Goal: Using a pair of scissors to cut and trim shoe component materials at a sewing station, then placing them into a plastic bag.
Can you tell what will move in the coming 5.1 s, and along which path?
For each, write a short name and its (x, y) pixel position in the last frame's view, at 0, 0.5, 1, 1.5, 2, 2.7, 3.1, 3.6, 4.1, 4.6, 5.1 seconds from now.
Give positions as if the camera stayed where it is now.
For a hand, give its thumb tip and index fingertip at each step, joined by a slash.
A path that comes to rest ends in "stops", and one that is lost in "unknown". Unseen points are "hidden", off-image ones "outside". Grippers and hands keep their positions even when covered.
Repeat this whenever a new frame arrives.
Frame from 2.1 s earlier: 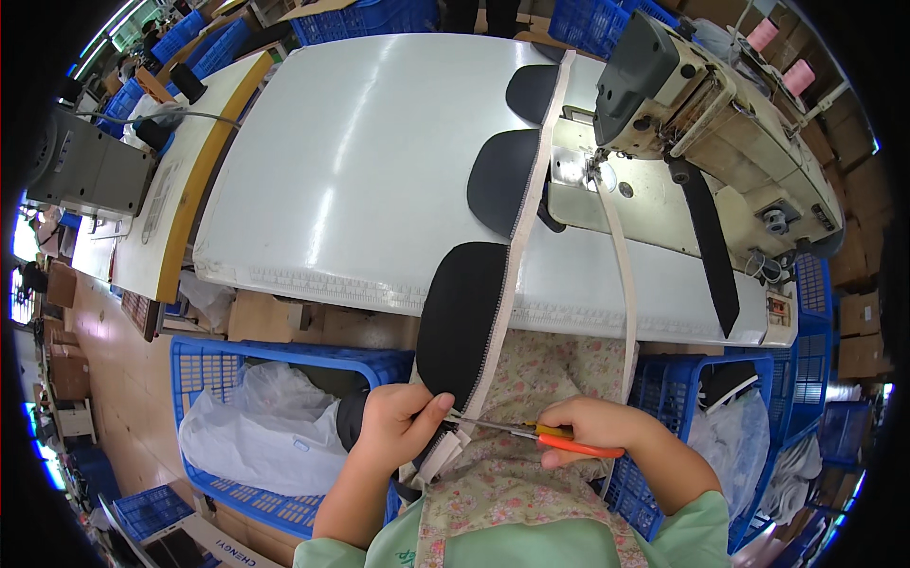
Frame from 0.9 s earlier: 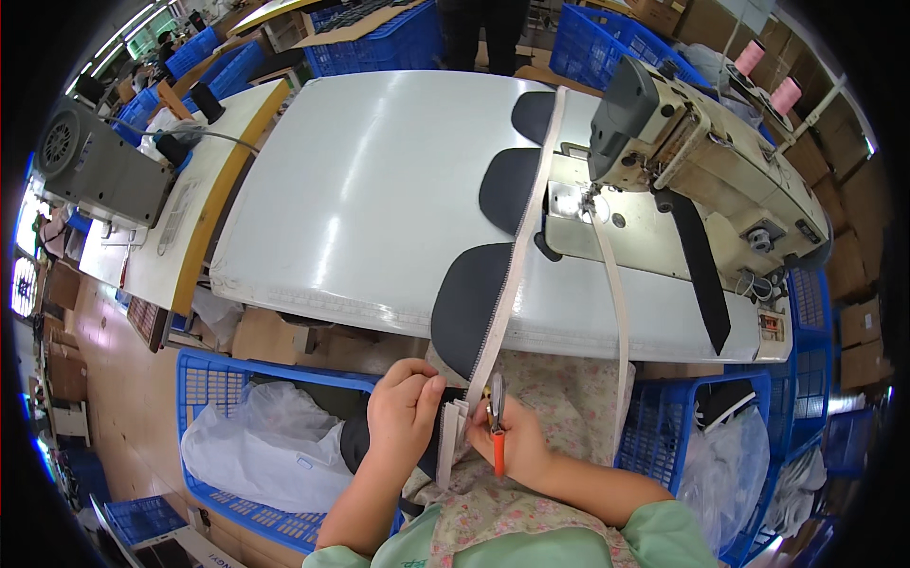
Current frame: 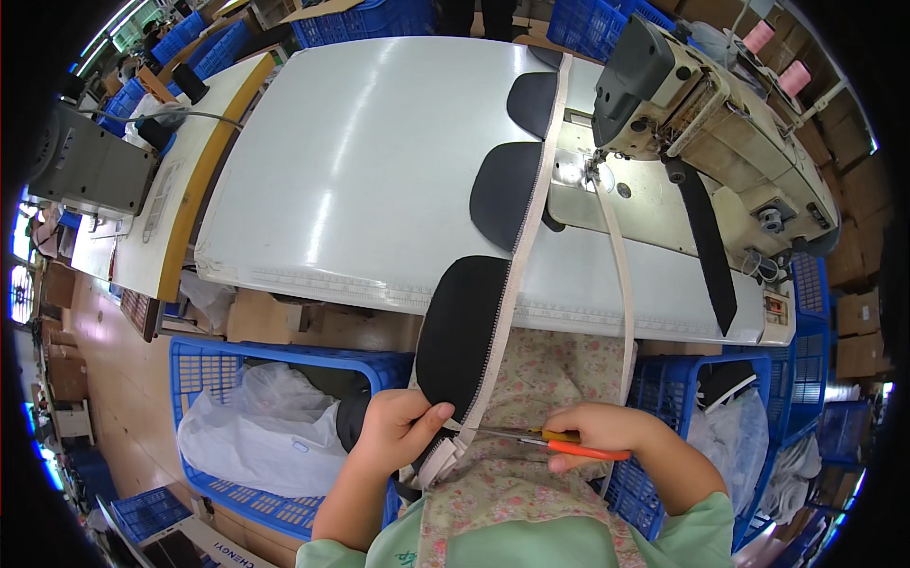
scissors with orange and yellow handles: (549, 440) (539, 444) (575, 437) (488, 347) (472, 423) (539, 437) (539, 439) (533, 309) (486, 417) (476, 423) (562, 430)
zipper strip with black shoe pieces attached: (509, 248) (506, 249) (498, 241) (489, 234) (506, 218) (501, 249) (501, 250) (507, 230) (513, 216) (509, 226) (490, 227)
stack of black zippered shoe pieces: (437, 459) (432, 463) (425, 465) (383, 484) (433, 433) (431, 457) (428, 459) (400, 491) (437, 425) (434, 442) (417, 445)
left hand: (450, 407)/(420, 424) (450, 410)/(412, 430) (430, 413)/(405, 433) (369, 427)/(371, 447) (424, 362)/(420, 381) (441, 402)/(428, 414) (440, 404)/(427, 419) (408, 445)/(392, 459) (443, 357)/(425, 372) (427, 365)/(425, 376) (433, 379)/(427, 393)
right hand: (548, 472)/(562, 449) (535, 473)/(561, 456) (553, 458)/(568, 441) (456, 364)/(475, 362) (455, 430)/(461, 415) (540, 469)/(549, 449) (543, 467)/(561, 448) (487, 338)/(504, 335) (465, 415)/(479, 410) (453, 428)/(459, 411) (560, 471)/(562, 438)

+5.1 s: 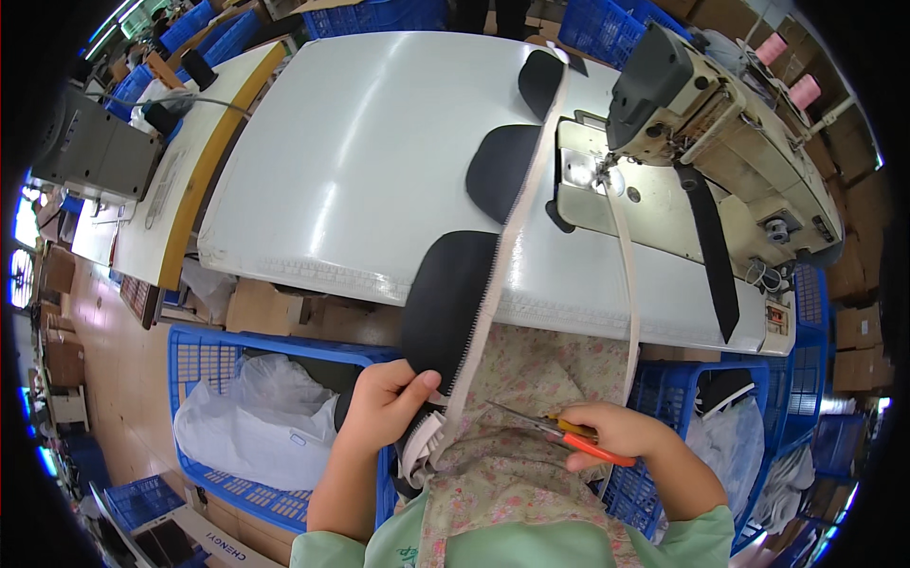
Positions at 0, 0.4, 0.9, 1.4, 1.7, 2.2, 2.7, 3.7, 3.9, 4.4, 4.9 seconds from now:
scissors with orange and yellow handles: (563, 432) (541, 431) (586, 417) (574, 317) (566, 323) (498, 417) (475, 445) (570, 393) (532, 288) (451, 400) (463, 448)
zipper strip with black shoe pieces attached: (498, 227) (511, 237) (494, 244) (526, 229) (521, 239) (509, 240) (506, 219) (489, 243) (494, 241) (475, 197) (490, 217)
stack of black zippered shoe pieces: (418, 443) (431, 444) (415, 462) (295, 448) (366, 428) hidden hidden hidden hidden hidden hidden
stack of black zippered shoe pieces: hidden hidden hidden hidden hidden hidden hidden (412, 473) (414, 489) (411, 394) (429, 430)
left hand: (436, 377)/(430, 391) (449, 384)/(429, 402) (432, 404)/(413, 423) (281, 390)/(289, 404) (356, 388)/(353, 401) (343, 368)/(354, 363) (430, 351)/(433, 359) (398, 408)/(411, 420) (390, 432)/(401, 442) (389, 347)/(390, 367) (430, 362)/(431, 358)
right hand: (560, 472)/(562, 440) (547, 467)/(544, 442) (552, 445)/(571, 419) (521, 345)/(542, 336) (513, 354)/(532, 346) (470, 406)/(485, 399) (470, 461)/(481, 438) (544, 419)/(560, 409) (479, 324)/(495, 319) (432, 408)/(446, 391) (459, 447)/(474, 433)

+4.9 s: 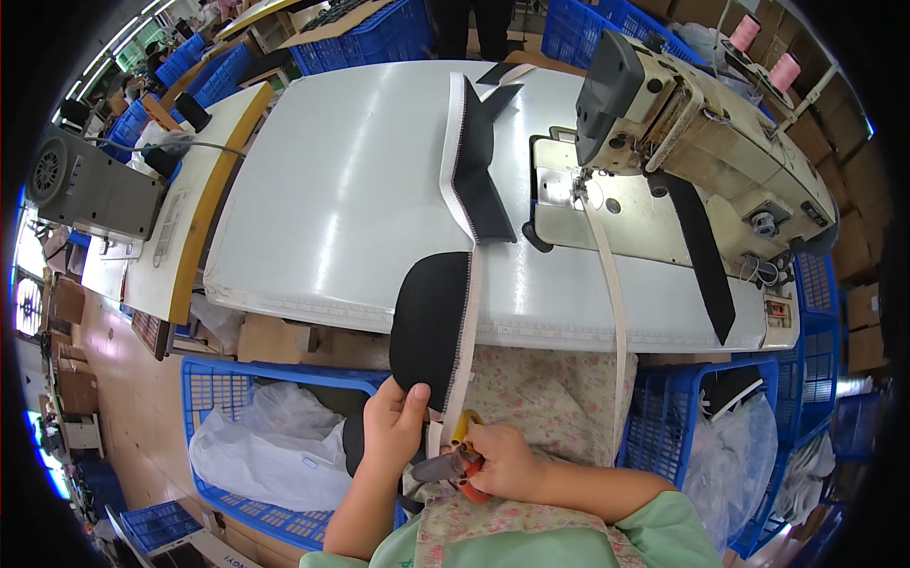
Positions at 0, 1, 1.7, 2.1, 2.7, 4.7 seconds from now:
scissors with orange and yellow handles: (458, 463) (536, 439) (486, 350) (452, 455) (466, 417) (376, 250)
zipper strip with black shoe pieces attached: (472, 241) (481, 242) (453, 213) (441, 239) (440, 260) (349, 281)
stack of black zippered shoe pieces: (424, 447) (435, 460) (386, 491) (432, 429) (425, 468) (309, 541)
left hand: (420, 384)/(425, 379) (432, 395)/(434, 391) (359, 430)/(372, 460) (414, 369)/(421, 395) (424, 401)/(422, 392) (287, 502)/(288, 526)
right hand: (454, 462)/(467, 449) (539, 472)/(566, 446) (454, 358)/(471, 347) (451, 454)/(467, 440) (471, 437)/(462, 403) (353, 299)/(380, 270)

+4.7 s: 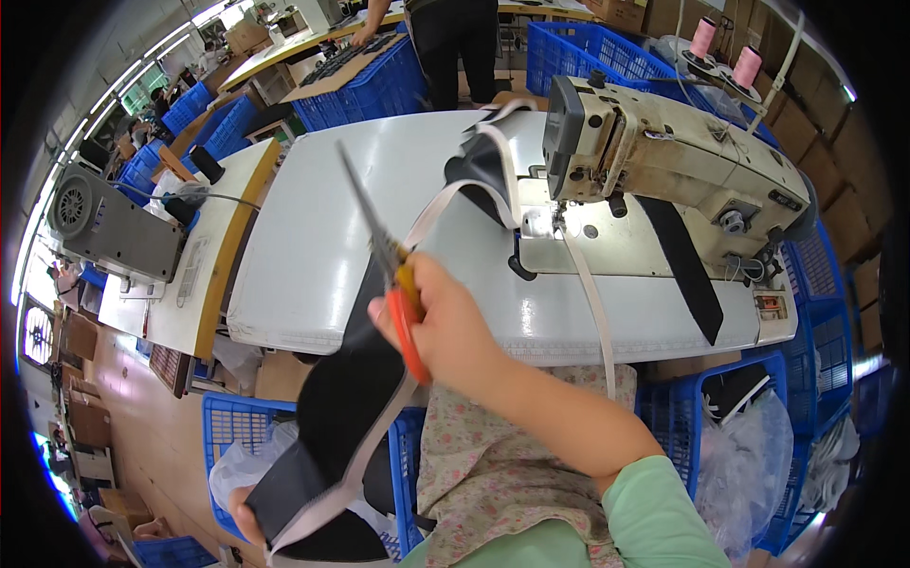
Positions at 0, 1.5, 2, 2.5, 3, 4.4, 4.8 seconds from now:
scissors with orange and yellow handles: (395, 277) (490, 204) (490, 235) (501, 240) stops
zipper strip with black shoe pieces attached: (373, 305) (482, 234) (477, 260) stops
stack of black zippered shoe pieces: (327, 540) (430, 439) (359, 468) (389, 477) hidden hidden (312, 531)
clear plastic bag: hidden hidden hidden hidden (759, 490) (324, 495) (268, 552)
left hand: (309, 502)/(308, 524) (437, 385)/(433, 377) (313, 407)/(319, 403) (364, 432)/(364, 441) (378, 429)/(376, 430) (493, 554)/(479, 534) outside/(320, 563)
right hand: (378, 313)/(399, 291) (500, 231)/(515, 216) (521, 254)/(524, 236) (519, 378)/(513, 353) (613, 453)/(618, 436) outside outside/(325, 561)

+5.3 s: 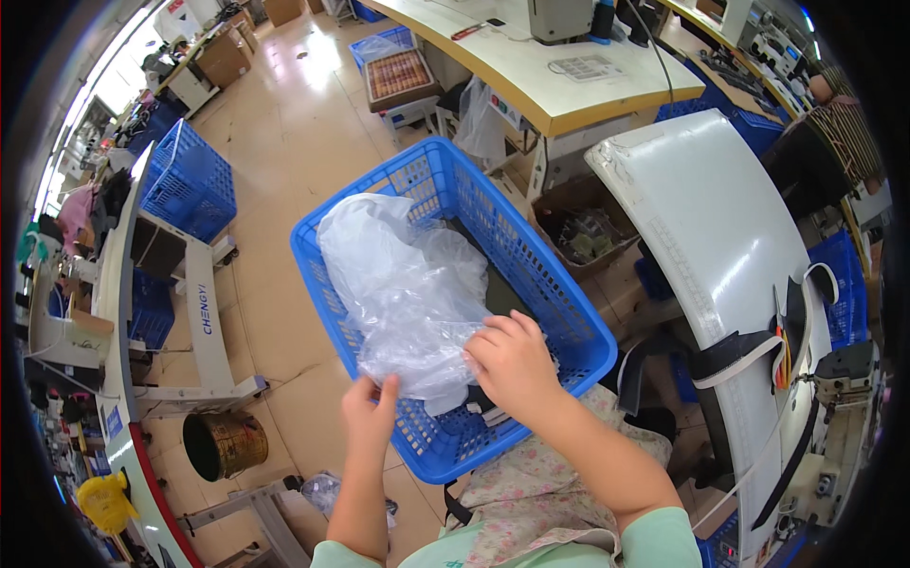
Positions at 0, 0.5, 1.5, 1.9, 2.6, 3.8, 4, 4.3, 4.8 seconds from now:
stack of black zippered shoe pieces: (491, 405) (491, 405) (508, 369) (524, 366) (557, 427) (504, 385) (468, 364) (457, 374) (417, 388)
clear plastic bag: (424, 334) (429, 332) (346, 350) (396, 381) (513, 380) (513, 363) (514, 386) (486, 398) (447, 409)
left hand: (395, 381)/(382, 377) (377, 343)/(388, 348) (245, 327)/(252, 314) (348, 324)/(343, 321) (501, 373)/(492, 364) (534, 472)/(541, 455) (548, 479)/(549, 472) (426, 422)/(430, 418) (374, 429)/(398, 430)
right hand: (471, 360)/(474, 353) (520, 301)/(514, 276) (527, 398)/(515, 364) (579, 379)/(557, 337) (580, 450)/(579, 394) (521, 355)/(494, 348) (483, 349)/(463, 347) (444, 369)/(474, 356) (413, 413)/(443, 385)

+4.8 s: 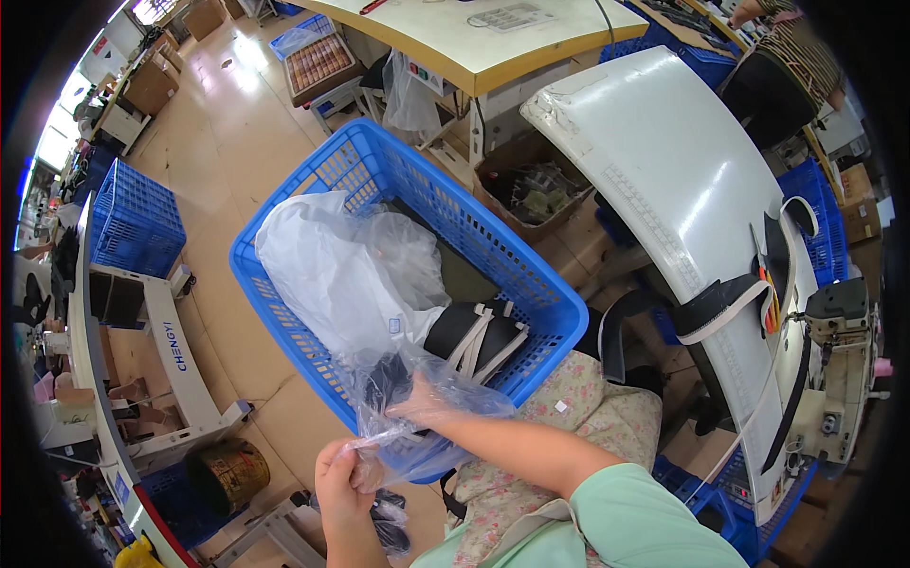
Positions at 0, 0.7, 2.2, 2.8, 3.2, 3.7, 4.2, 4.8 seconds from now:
stack of black zippered shoe pieces: (476, 338) (476, 338) (476, 354) (460, 312) (434, 387) (464, 418) (415, 392) (395, 393)
stack of black zippered shoe pieces: (391, 386) (409, 374) (412, 383) (399, 388) hidden hidden hidden hidden
clear plastic bag: (419, 412) (403, 403) (391, 409) (378, 407) (404, 415) (409, 396) (410, 394) (386, 413)
left hand: (348, 449)/(373, 445) (316, 448)/(337, 443) (302, 442)/(319, 432) (303, 432)/(321, 414) (338, 414)/(357, 384) (436, 434)/(433, 408) (449, 432)/(455, 406) (298, 460)/(319, 436)
right hand: (394, 412)/(419, 376) (445, 313)/(440, 292) (498, 372)/(481, 343) (503, 324)/(481, 285) (503, 406)/(470, 372) (440, 392)/(451, 401) (409, 377)/(418, 386) (444, 388)/(438, 392)

